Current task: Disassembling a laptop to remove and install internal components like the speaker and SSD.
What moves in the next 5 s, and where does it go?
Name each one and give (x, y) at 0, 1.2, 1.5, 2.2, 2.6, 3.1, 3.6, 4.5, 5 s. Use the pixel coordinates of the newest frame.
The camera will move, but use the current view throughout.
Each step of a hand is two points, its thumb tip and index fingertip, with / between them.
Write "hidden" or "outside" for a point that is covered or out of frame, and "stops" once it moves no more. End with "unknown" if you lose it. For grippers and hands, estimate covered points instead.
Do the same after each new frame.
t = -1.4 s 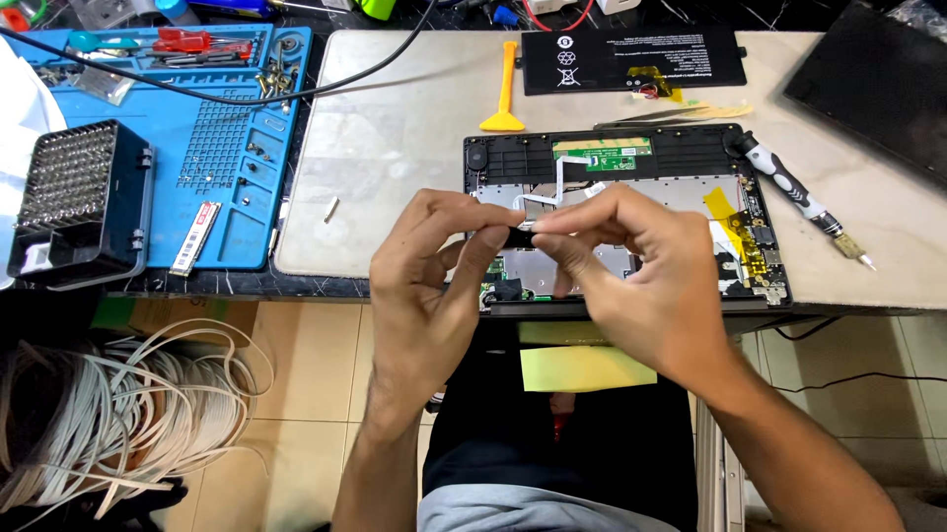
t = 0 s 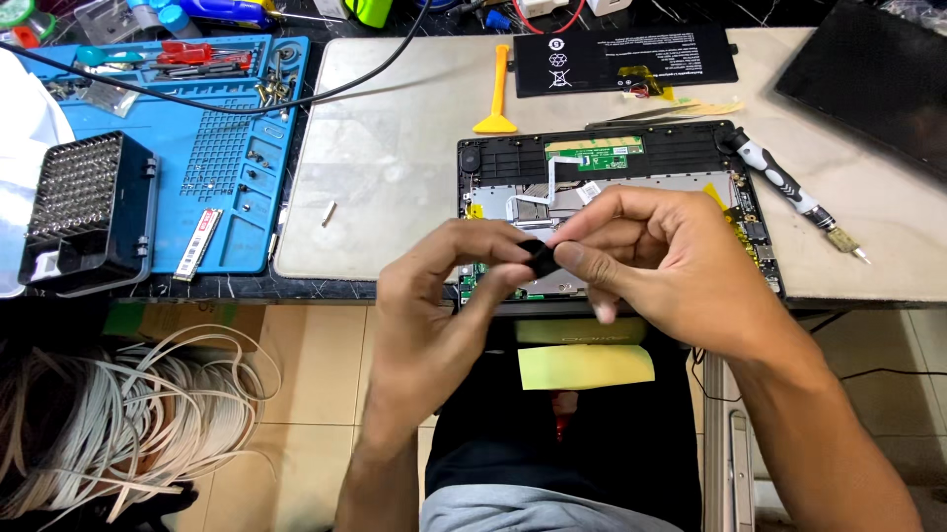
black tape strip: (540, 259) (538, 271) (532, 258) (523, 234) (508, 248) (510, 226) (501, 230) (478, 223) (473, 222)
left hand: (523, 263)/(524, 258) (501, 255)/(529, 258) (504, 242)/(522, 242) (464, 224)/(462, 218) (469, 213)/(455, 213) (472, 188)/(466, 187) (492, 188)/(488, 191) (486, 189)/(480, 192) (480, 187)/(476, 187)
right hand: (553, 257)/(552, 253) (542, 243)/(524, 236) (542, 254)/(547, 251) (577, 231)/(586, 234) (557, 298)/(547, 294) (539, 273)/(547, 263) (530, 267)/(518, 271) (471, 273)/(476, 273) (471, 263)/(472, 274)

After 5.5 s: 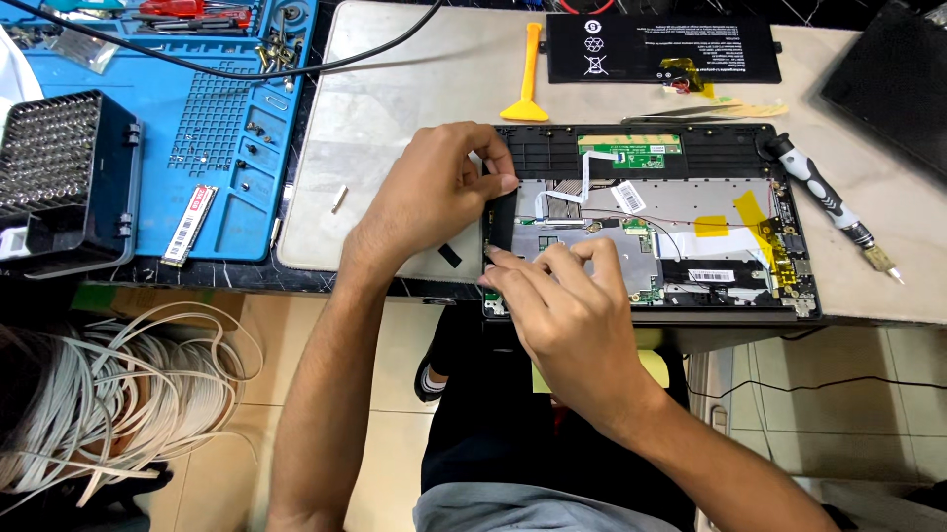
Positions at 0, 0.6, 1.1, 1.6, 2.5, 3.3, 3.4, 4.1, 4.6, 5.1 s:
left hand: (510, 182)/(504, 185) (511, 184)/(505, 184) (511, 184)/(506, 187) (518, 186)/(519, 185) (511, 185)/(514, 190) (491, 223)/(515, 207) (493, 231)/(517, 210) (508, 255)/(524, 195) (498, 263)/(537, 197) (476, 267)/(541, 205)
right hand: (493, 269)/(500, 279) (496, 278)/(484, 274) (498, 275)/(489, 277) (497, 271)/(493, 273) (514, 269)/(503, 291) (478, 298)/(488, 269) (478, 307)/(487, 275) (506, 318)/(512, 307) (591, 282)/(590, 276) (705, 262)/(705, 239)

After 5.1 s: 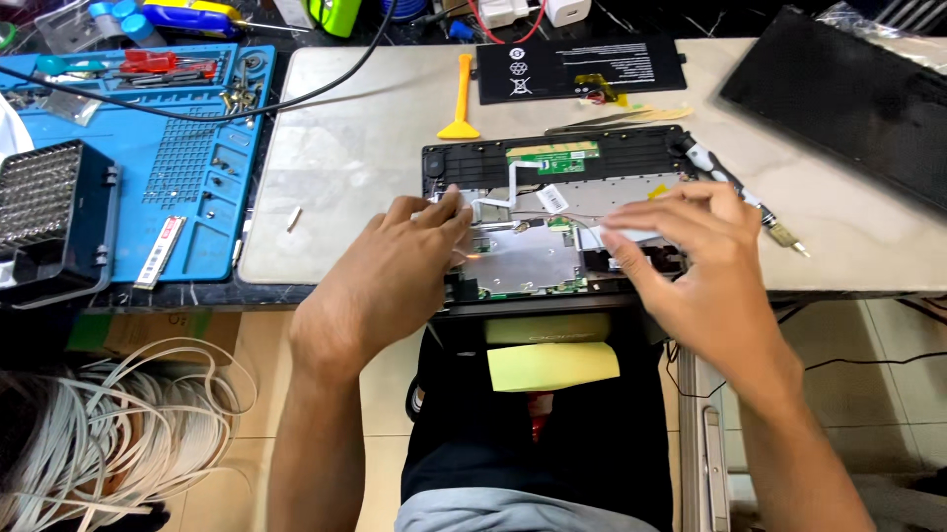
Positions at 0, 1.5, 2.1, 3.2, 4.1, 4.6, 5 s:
black and white screwdriver: (744, 197) (744, 197) (744, 197) (744, 197) (652, 194) (401, 249) (275, 221)
left hand: (415, 268)/(471, 209) (505, 201)/(521, 168) (483, 227)/(508, 186) (622, 290)/(633, 264) (578, 295)/(577, 280) (326, 274)/(328, 261) (129, 274)/(102, 247)
right hand: (604, 244)/(603, 224) (631, 104)/(621, 65) (643, 93)/(659, 62) (640, 252)/(636, 234) (662, 219)/(654, 183) (395, 260)/(393, 233) (254, 219)/(270, 206)

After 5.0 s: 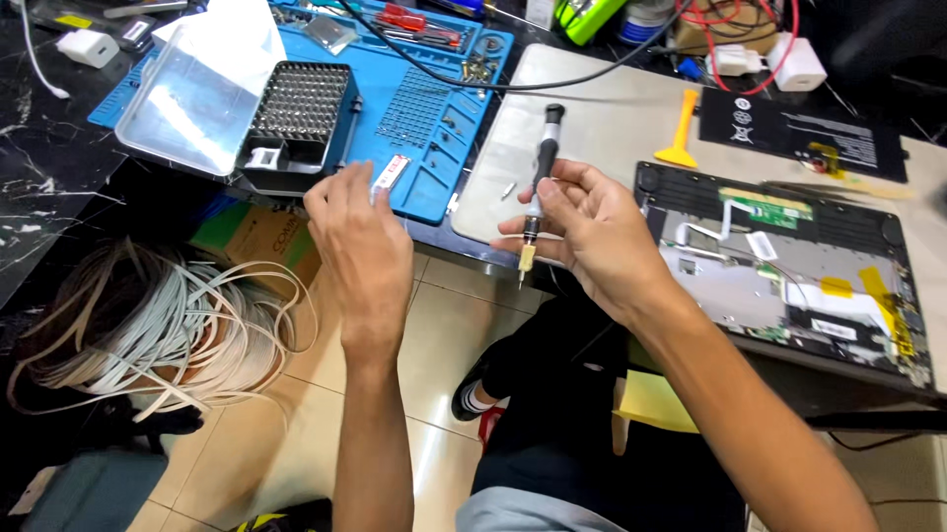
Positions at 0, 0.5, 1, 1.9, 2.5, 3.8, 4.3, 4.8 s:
black and white screwdriver: (540, 189) (510, 184) (486, 189) (508, 153) (515, 156) (515, 158) (538, 168) (546, 184)
M.2 SSD with white and red label: (388, 176) (389, 183) (409, 186) (477, 158) (480, 160) (475, 161) (488, 176) (527, 252)
left hand: (381, 195)/(370, 165) (383, 188)/(366, 163) (395, 190)/(379, 168) (404, 144)/(415, 138) (399, 141)/(409, 131) (403, 147)/(411, 144) (410, 149)/(411, 149) (437, 170)/(441, 171)
right hand: (539, 182)/(536, 175) (502, 179)/(505, 160) (455, 191)/(463, 176) (482, 138)/(493, 157) (486, 139)/(497, 161) (485, 142)/(494, 162) (513, 137)/(514, 162) (533, 187)/(550, 205)

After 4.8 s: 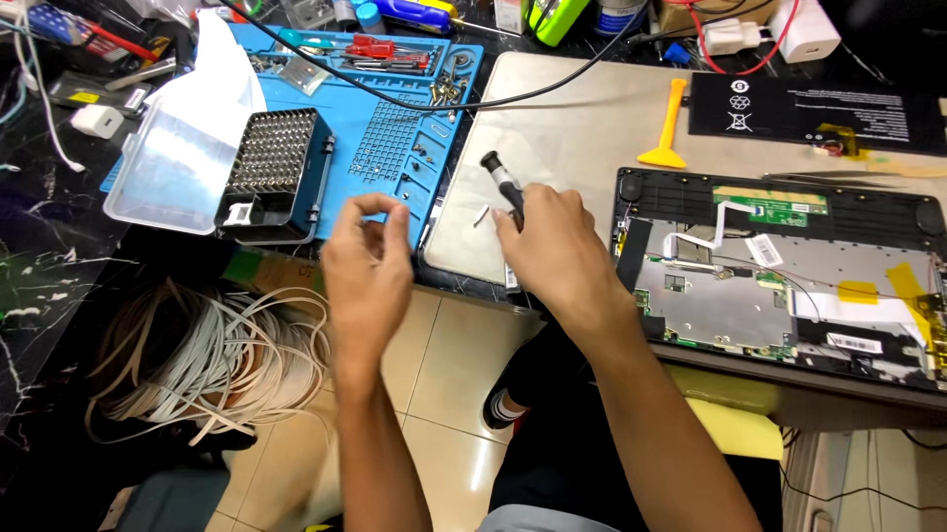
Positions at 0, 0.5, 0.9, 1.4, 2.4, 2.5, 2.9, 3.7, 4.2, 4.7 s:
black and white screwdriver: (518, 207) (647, 165) (691, 213) (709, 235) (728, 226) (731, 225) (736, 229) (735, 233) (737, 233) (745, 242)
tiny screw: hidden hidden hidden (541, 238) (564, 242) (569, 242) (570, 237) (573, 232) stops
left hand: (396, 211)/(401, 210) (490, 245)/(502, 249) (523, 246)/(534, 244) (533, 237)/(548, 234) (558, 240)/(570, 239) (563, 238)/(575, 238) (565, 238)/(574, 233) (568, 239)/(580, 229) stops
right hand: (504, 212)/(525, 228) (620, 160)/(588, 141) (688, 219)/(658, 192) (712, 236)/(679, 219) (743, 223)/(709, 216) (748, 221)/(714, 215) (758, 227)/(724, 221) (766, 231)/(735, 224) (766, 230)/(729, 225) (772, 242)/(730, 232)

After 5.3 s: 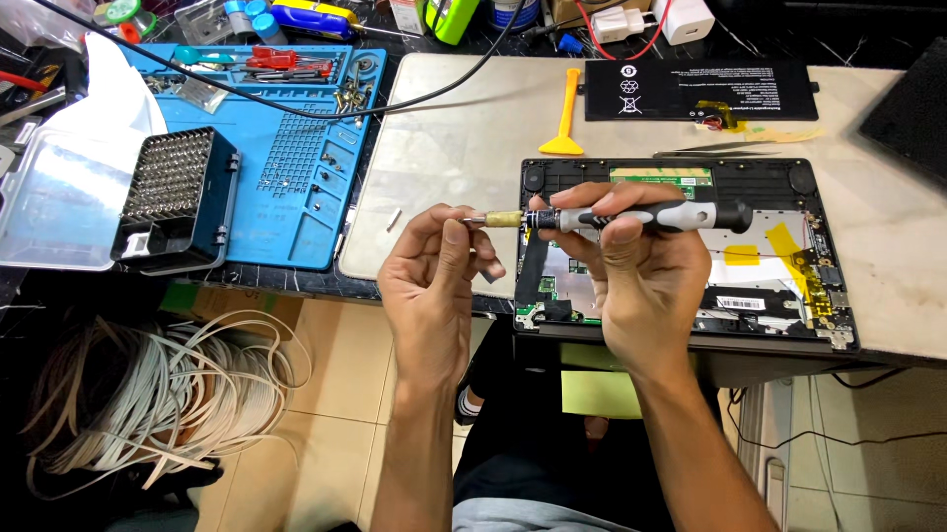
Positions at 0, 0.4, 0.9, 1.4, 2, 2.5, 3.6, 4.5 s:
black and white screwdriver: (608, 219) (608, 229) (612, 236) (616, 235) (621, 225) (646, 228) (935, 282) (890, 260)
M.2 SSD with white and red label: hidden hidden hidden hidden (428, 256) (429, 256) (787, 278) (781, 286)
tiny screw: (463, 220) (460, 221) (459, 220) (461, 223) (472, 221) (511, 261) (911, 185) (870, 188)
left hand: (456, 228)/(469, 218) (452, 229)/(470, 223) (456, 229)/(474, 224) (458, 231)/(469, 222) (414, 261)/(393, 237) (429, 259)/(393, 221) (781, 285)/(780, 222) (672, 266)/(701, 241)
right hand: (624, 223)/(603, 211) (615, 239)/(605, 222) (615, 250)/(631, 228) (621, 246)/(634, 228) (628, 237)/(633, 216) (644, 228)/(631, 208) (827, 324)/(921, 312) (825, 311)/(861, 274)

